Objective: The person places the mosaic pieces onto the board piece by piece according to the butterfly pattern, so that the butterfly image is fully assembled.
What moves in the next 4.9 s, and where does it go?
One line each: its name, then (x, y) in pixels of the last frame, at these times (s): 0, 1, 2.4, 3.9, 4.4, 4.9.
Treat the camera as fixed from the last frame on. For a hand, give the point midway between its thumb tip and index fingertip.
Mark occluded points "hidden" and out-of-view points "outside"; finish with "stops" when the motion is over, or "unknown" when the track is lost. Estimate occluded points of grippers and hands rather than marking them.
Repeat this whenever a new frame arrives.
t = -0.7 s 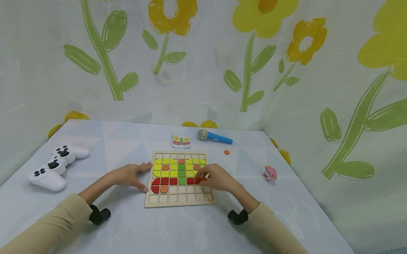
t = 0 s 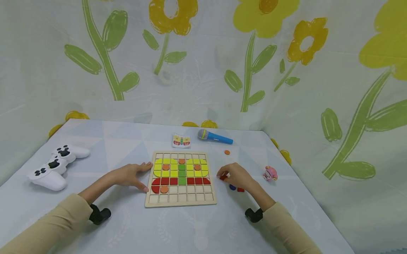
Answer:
red quarter-circle mosaic piece: (223, 177) (217, 179) (173, 189) stops
right hand: (219, 179) (214, 178) (172, 190) (228, 190) (231, 190) (226, 190)

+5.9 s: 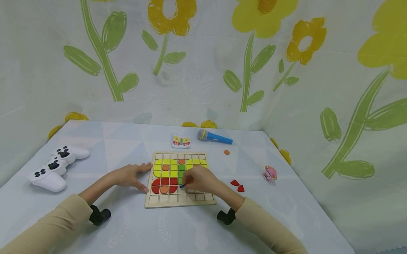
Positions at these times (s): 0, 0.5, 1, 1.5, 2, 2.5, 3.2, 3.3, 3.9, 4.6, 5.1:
red quarter-circle mosaic piece: (235, 183) (235, 183) (235, 183) (235, 183) (235, 183) (235, 183) (234, 183) (234, 183) (225, 180) (193, 186) (191, 187)
right hand: (182, 189) (180, 190) (180, 189) (200, 176) (222, 161) (230, 169) (234, 184) (234, 184) (224, 180) (192, 184) (190, 187)

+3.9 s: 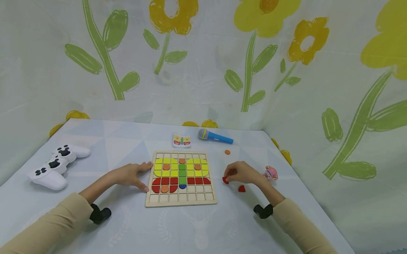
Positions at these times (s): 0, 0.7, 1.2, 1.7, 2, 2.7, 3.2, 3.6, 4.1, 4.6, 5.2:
red quarter-circle mosaic piece: (226, 180) (193, 185) stops
orange round mosaic piece: (228, 152) (228, 152) (228, 152) (228, 152) (228, 152) (228, 152) (228, 152) (228, 152) (228, 154) (227, 160) (210, 178)
right hand: (224, 180) (192, 183) (191, 187) (189, 190) (190, 189) (227, 183) (229, 166) (226, 154) (226, 156) (224, 160) (209, 178)

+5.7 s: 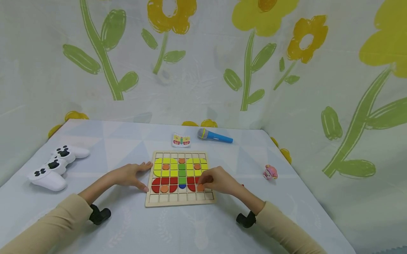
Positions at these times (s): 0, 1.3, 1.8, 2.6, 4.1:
red quarter-circle mosaic piece: (242, 186) (242, 186) (241, 188) (234, 189) hidden
right hand: (198, 187) (231, 189) (241, 190) (232, 190) unknown

